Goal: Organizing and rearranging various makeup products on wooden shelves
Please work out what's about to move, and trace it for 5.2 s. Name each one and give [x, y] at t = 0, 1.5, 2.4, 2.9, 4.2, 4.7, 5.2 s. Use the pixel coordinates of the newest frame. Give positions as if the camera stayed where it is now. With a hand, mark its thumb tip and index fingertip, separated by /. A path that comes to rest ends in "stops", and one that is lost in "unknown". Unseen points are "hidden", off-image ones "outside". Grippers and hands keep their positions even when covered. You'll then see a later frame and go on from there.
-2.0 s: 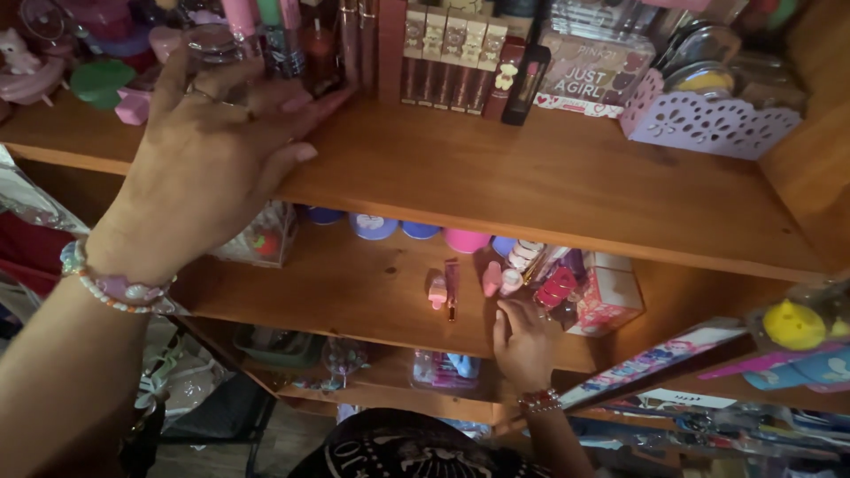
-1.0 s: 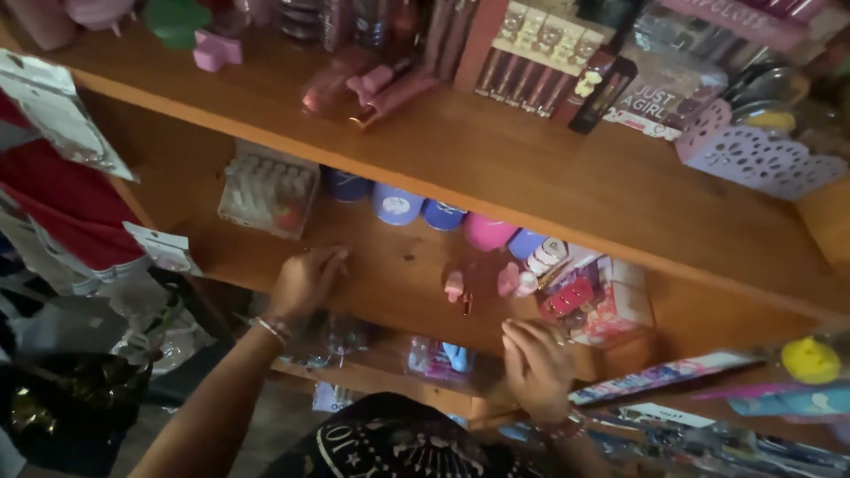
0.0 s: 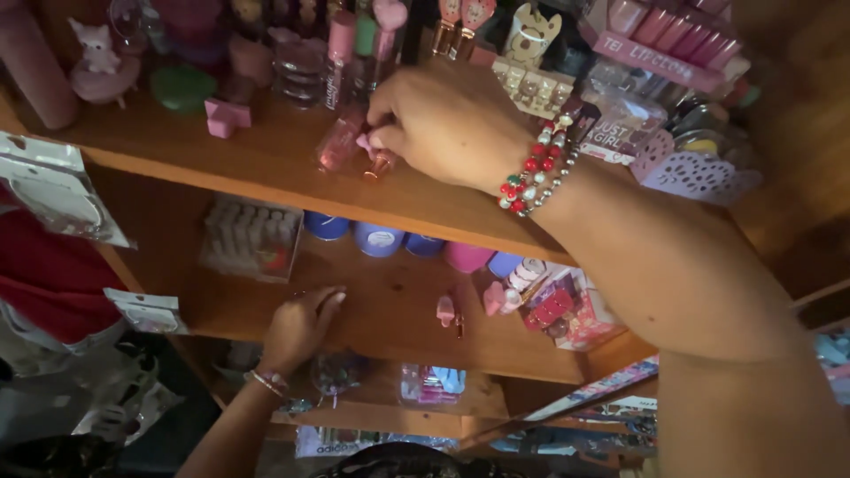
dark lip gloss with light pink decorative cap: [369, 137] [410, 80] [408, 75] [408, 75] [401, 75] hidden hidden
right hand: [376, 136]/[381, 140] [416, 32]/[383, 67] [425, 26]/[412, 30] [441, 16]/[410, 32] [429, 37]/[410, 44] unknown

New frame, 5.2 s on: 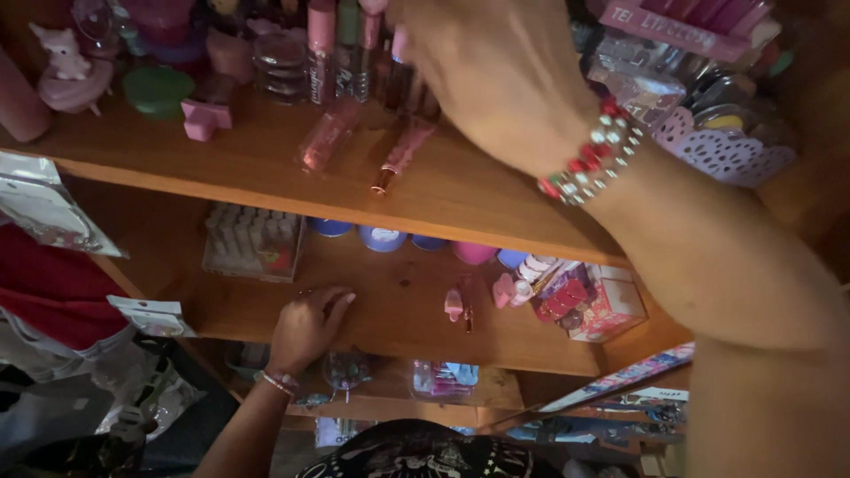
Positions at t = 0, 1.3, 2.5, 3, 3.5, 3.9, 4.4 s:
pink lip gloss squeeze tube with rose-gold cap: [469, 303] hidden [468, 293] [461, 295] [433, 344] [433, 359] [403, 355]
left hand: [350, 300]/[347, 293] [350, 300]/[347, 294] [348, 305]/[344, 299] [349, 302]/[342, 295] [405, 334]/[405, 356] [409, 351]/[415, 362] [374, 330]/[391, 370]

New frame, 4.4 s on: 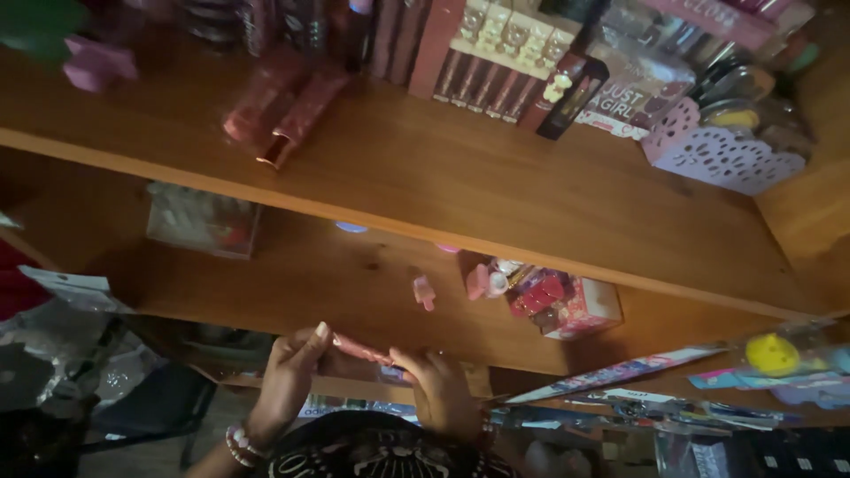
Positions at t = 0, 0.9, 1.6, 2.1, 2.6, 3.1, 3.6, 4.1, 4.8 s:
pink lip gloss squeeze tube with rose-gold cap: [363, 351] [364, 199] [323, 122] [336, 124] stops
small popsicle-shaped lip gloss: [424, 292] [424, 292] [424, 292] [424, 292] [424, 292] [424, 292] [424, 292] [426, 299] [417, 348]
left hand: [329, 324]/[347, 367] [315, 279]/[312, 309] [314, 282]/[311, 310] [314, 282]/[314, 309] [318, 279]/[321, 304] [316, 279]/[319, 301] [314, 281]/[315, 297] [311, 269]/[315, 288] [413, 365]/[407, 327]
right hand: [408, 374]/[394, 348] [348, 277]/[363, 262] [295, 184]/[309, 162] [315, 222]/[366, 187] [284, 383]/[267, 372] [371, 367]/[371, 355] [414, 305]/[440, 300] [435, 309]/[439, 311] [427, 365]/[437, 359]

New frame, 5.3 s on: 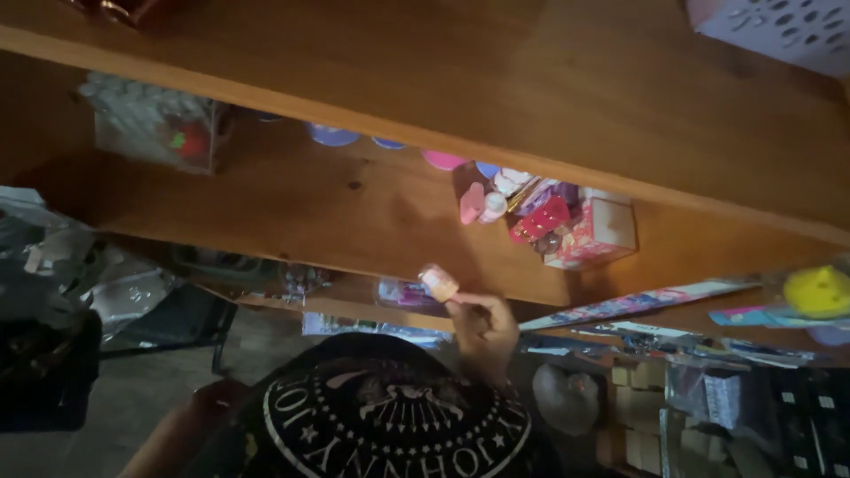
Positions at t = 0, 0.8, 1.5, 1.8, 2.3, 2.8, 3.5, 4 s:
small popsicle-shaped lip gloss: [438, 283] [418, 292] [359, 303] [338, 308] [352, 289] [364, 308] [364, 305] [361, 299]
left hand: [241, 407]/[250, 394] [358, 315]/[361, 284] [338, 323]/[342, 299] [337, 332]/[343, 300] [328, 311]/[348, 282] [363, 339]/[361, 291] [362, 326]/[361, 288] [370, 330]/[366, 288]
right hand: [451, 301]/[459, 297] [441, 314]/[449, 299] [363, 318]/[369, 312] [341, 329]/[333, 320] [340, 325]/[334, 294] [356, 317]/[370, 310] [365, 306]/[370, 306] [371, 304]/[373, 305]

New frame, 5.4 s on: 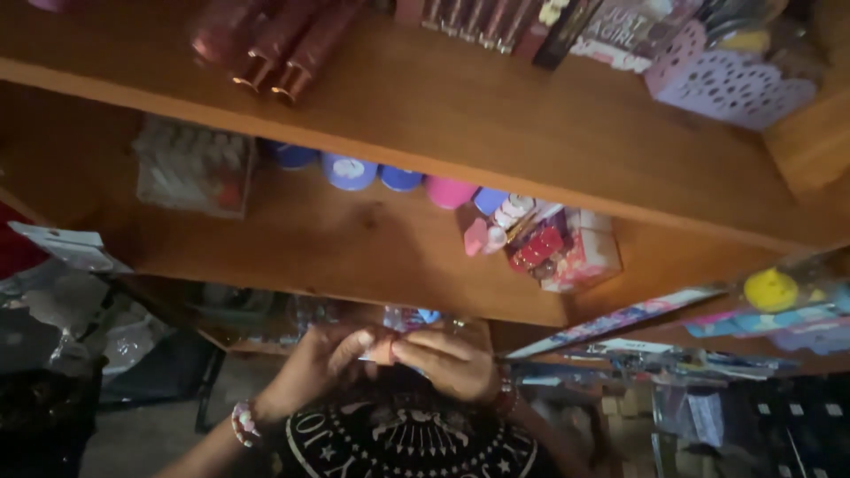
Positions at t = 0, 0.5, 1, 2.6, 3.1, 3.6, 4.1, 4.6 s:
small popsicle-shaped lip gloss: [381, 349] [434, 208] [358, 27] [374, 38] stops
flat pink cosmetic container: [475, 236] [475, 236] [475, 236] [475, 236] [475, 236] [475, 236] [466, 269] [450, 305]
left hand: [376, 340]/[391, 348] [305, 319]/[307, 359] [260, 325]/[287, 348] [357, 324]/[364, 351] [430, 307]/[432, 296] [483, 261]/[471, 218] [469, 289]/[473, 250] [442, 317]/[441, 282]
right hand: [400, 347]/[393, 345] [471, 224]/[482, 228] [344, 18]/[355, 36] unknown

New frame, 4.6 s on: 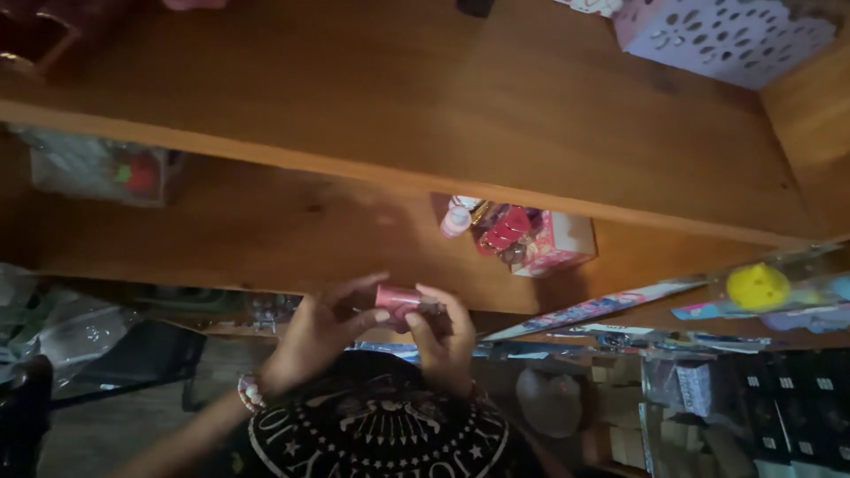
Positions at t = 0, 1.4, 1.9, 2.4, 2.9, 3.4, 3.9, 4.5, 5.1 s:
flat pink cosmetic container: [397, 303] [360, 335] [359, 340] [361, 339] [353, 331] [319, 213] outside outside outside
left hand: [387, 318]/[389, 276] [360, 352]/[366, 318] [358, 358]/[363, 323] [361, 359]/[364, 322] [346, 353]/[344, 318] [291, 245]/[299, 232] [295, 244]/[307, 237] [293, 247]/[302, 242] [288, 243]/[297, 245]
right hand: [412, 315]/[418, 288] [366, 350]/[370, 317] [360, 363]/[366, 329] [363, 358]/[369, 324] [369, 348]/[381, 308] [373, 248]/[400, 183] outside outside outside

